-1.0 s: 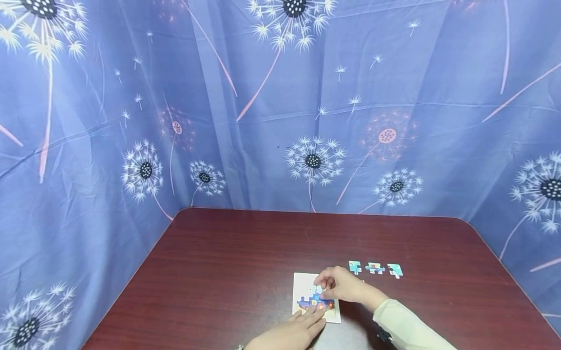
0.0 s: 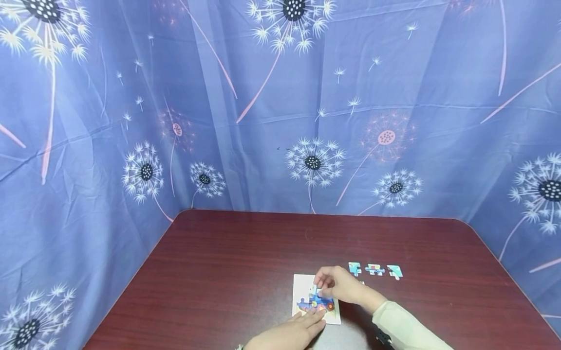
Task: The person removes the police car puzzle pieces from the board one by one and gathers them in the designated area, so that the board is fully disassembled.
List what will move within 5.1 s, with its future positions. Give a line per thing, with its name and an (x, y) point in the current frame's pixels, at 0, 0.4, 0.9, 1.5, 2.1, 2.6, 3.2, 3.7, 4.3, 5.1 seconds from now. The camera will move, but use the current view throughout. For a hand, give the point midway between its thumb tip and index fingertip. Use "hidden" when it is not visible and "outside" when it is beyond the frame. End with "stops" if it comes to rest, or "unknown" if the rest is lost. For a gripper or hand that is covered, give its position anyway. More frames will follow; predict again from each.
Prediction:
blue and white cross-shaped puzzle piece: (314, 297) (314, 296) (325, 291) (352, 281) (374, 282) (380, 287) stops
right hand: (320, 290) (318, 289) (328, 279) (356, 273) (378, 274) (383, 279) (382, 281) (383, 281) (376, 273) (340, 281)

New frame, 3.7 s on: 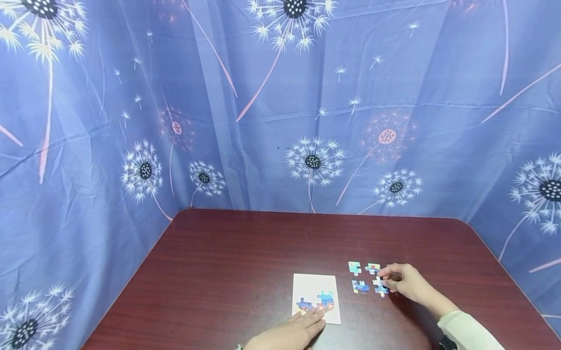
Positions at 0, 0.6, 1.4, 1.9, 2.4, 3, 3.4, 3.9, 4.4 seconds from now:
light blue edge puzzle piece: (326, 297) (326, 297) (326, 297) (326, 297) (326, 297) (326, 296) (326, 295) (326, 296) (343, 284)
right hand: (383, 281) (376, 272) (341, 280) (329, 291) (328, 297) (329, 297) (330, 294) (330, 289) (347, 277)

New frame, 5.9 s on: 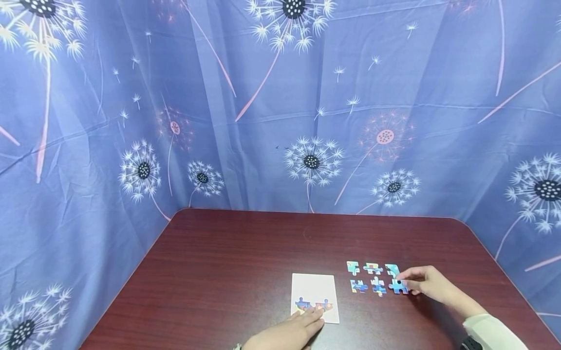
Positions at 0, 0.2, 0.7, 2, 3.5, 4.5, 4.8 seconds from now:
left hand: (325, 339) (323, 336) (324, 337) (326, 340) (342, 339) stops
right hand: (403, 282) (403, 283) (403, 283) (371, 269) (311, 295) (308, 300) (307, 299)

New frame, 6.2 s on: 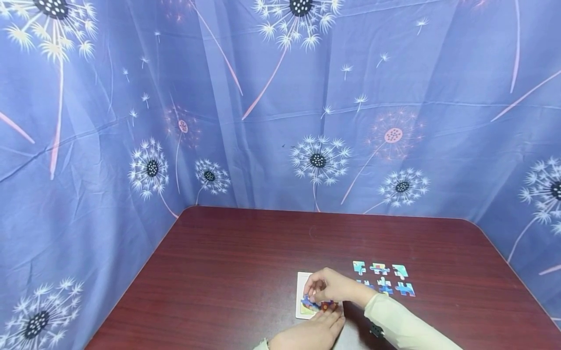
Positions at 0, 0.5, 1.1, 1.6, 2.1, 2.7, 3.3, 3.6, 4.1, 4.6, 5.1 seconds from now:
blue and yellow corner puzzle piece: (309, 304) (307, 302) (325, 283) (349, 280) (362, 290) (369, 306) stops
right hand: (313, 299) (312, 296) (328, 275) (353, 272) (368, 284) (374, 299) (374, 300) (373, 299) (365, 288) (339, 286) (321, 298)

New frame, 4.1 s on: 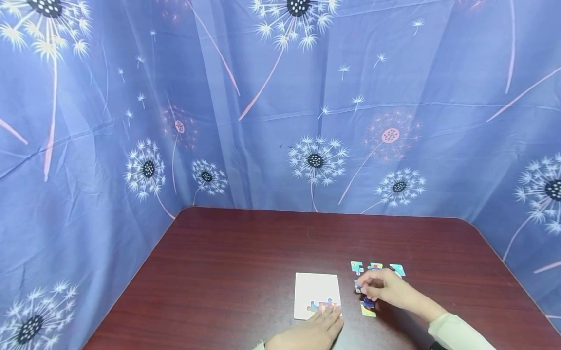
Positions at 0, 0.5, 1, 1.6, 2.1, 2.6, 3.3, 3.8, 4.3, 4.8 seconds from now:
blue, red and yellow edge puzzle piece: (316, 306) (316, 306) (316, 306) (317, 308) (317, 308) (318, 309) (332, 294) (355, 290) (382, 300) (389, 308)
right hand: (363, 288) (337, 286) (320, 298) (319, 306) (319, 305) (320, 305) (334, 287) (359, 284) (386, 292) (393, 301)

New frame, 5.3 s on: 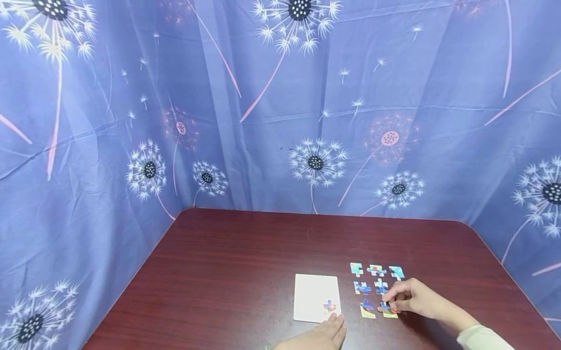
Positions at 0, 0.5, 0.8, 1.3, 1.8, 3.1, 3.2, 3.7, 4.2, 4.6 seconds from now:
left hand: (350, 344) (349, 343) (350, 344) (336, 328) (302, 291) unknown
right hand: (391, 304) (390, 302) (389, 300) (370, 292) (345, 287) (332, 309) (332, 309) (333, 309) (334, 308) (336, 304)

